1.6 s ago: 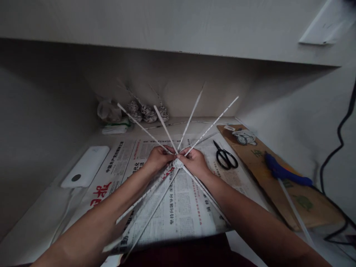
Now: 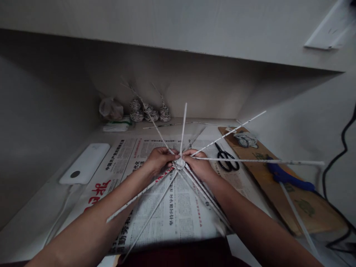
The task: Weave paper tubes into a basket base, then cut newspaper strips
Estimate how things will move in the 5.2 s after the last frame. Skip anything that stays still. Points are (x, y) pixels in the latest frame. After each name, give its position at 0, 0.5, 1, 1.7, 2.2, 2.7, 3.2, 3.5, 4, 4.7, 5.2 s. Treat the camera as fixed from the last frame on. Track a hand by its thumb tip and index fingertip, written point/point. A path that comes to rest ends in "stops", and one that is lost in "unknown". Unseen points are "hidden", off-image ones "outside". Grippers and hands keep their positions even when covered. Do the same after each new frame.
woven paper-tube basket base with spokes: (179, 163) (179, 164) (178, 165) (179, 163) (180, 165) (180, 165) (179, 164) (180, 164) (178, 164) (172, 155) (180, 159)
left hand: (183, 159)/(178, 154) (181, 160)/(178, 154) (183, 158)/(176, 156) (184, 157)/(176, 153) (183, 161)/(179, 153) (185, 159)/(178, 156) (184, 162)/(179, 154) (185, 162)/(179, 157) (183, 159)/(175, 157) (176, 150)/(169, 150) (181, 151)/(176, 149)

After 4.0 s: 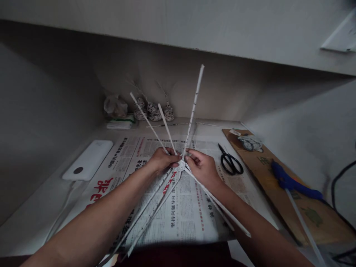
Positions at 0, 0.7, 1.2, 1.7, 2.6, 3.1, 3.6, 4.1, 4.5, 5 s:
woven paper-tube basket base with spokes: (181, 165) (176, 155) (184, 159) (185, 159) (187, 162) stops
left hand: (186, 159)/(179, 157) (179, 150)/(173, 150) (184, 151)/(180, 149) (182, 153)/(181, 150) (191, 159)/(185, 154) (187, 158)/(184, 154) (190, 154)/(184, 154) (189, 152)/(183, 153) (188, 156)/(183, 153) (184, 158)/(191, 155)
right hand: (186, 157)/(183, 151) (189, 156)/(189, 156) (184, 151)/(186, 153) (186, 153)/(188, 152) (187, 154)/(190, 156) (187, 156)/(191, 157) (184, 158)/(188, 159) (184, 156)/(186, 156) (187, 154)/(189, 155) (187, 154)/(190, 159)

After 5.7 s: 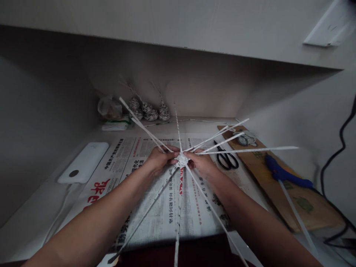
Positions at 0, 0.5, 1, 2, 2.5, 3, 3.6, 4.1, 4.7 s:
woven paper-tube basket base with spokes: (182, 160) (183, 160) (187, 159) (182, 164) (180, 163) (179, 161) (175, 155) (183, 157) (183, 159)
left hand: (182, 155)/(178, 150) (185, 155)/(180, 154) (178, 162)/(181, 147) (184, 159)/(179, 154) (183, 156)/(175, 157) (180, 154)/(176, 154) (177, 148)/(172, 148) (183, 151)/(179, 150) (183, 152)/(180, 149)
right hand: (182, 152)/(185, 155) (184, 150)/(185, 156) (186, 151)/(188, 152) (182, 155)/(183, 155) (181, 154)/(187, 153) (181, 153)/(181, 151) (180, 160)/(179, 153) (183, 147)/(180, 150) (182, 150)/(185, 152)

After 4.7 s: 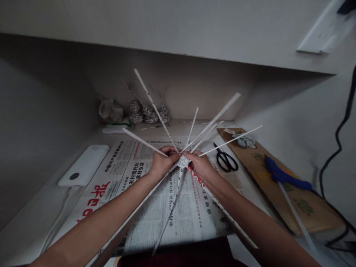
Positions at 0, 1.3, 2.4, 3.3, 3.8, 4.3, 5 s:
woven paper-tube basket base with spokes: (184, 162) (193, 157) (186, 165) (183, 167) stops
left hand: (183, 155)/(181, 152) (185, 159)/(185, 152) (186, 157)/(181, 153) (184, 156)/(177, 157) (184, 156)/(176, 155) (183, 156)/(177, 157) (185, 162)/(180, 156)

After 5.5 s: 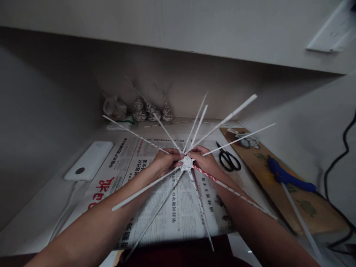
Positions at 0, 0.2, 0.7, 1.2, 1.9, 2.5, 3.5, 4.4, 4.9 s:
woven paper-tube basket base with spokes: (187, 163) (185, 162) (183, 161) (179, 152) (186, 161) stops
left hand: (187, 158)/(180, 154) (183, 157)/(179, 154) (183, 154)/(178, 152) (177, 147)/(175, 146) (184, 155)/(180, 154) (183, 153)/(180, 154) (186, 151)/(178, 151) (186, 152)/(179, 152) (187, 151)/(183, 150)
right hand: (187, 153)/(190, 154) (187, 153)/(190, 154) (186, 152)/(185, 155) (189, 158)/(184, 150) (184, 150)/(186, 154) (188, 151)/(189, 152) (185, 150)/(187, 152) (185, 151)/(186, 154) (185, 151)/(187, 157)

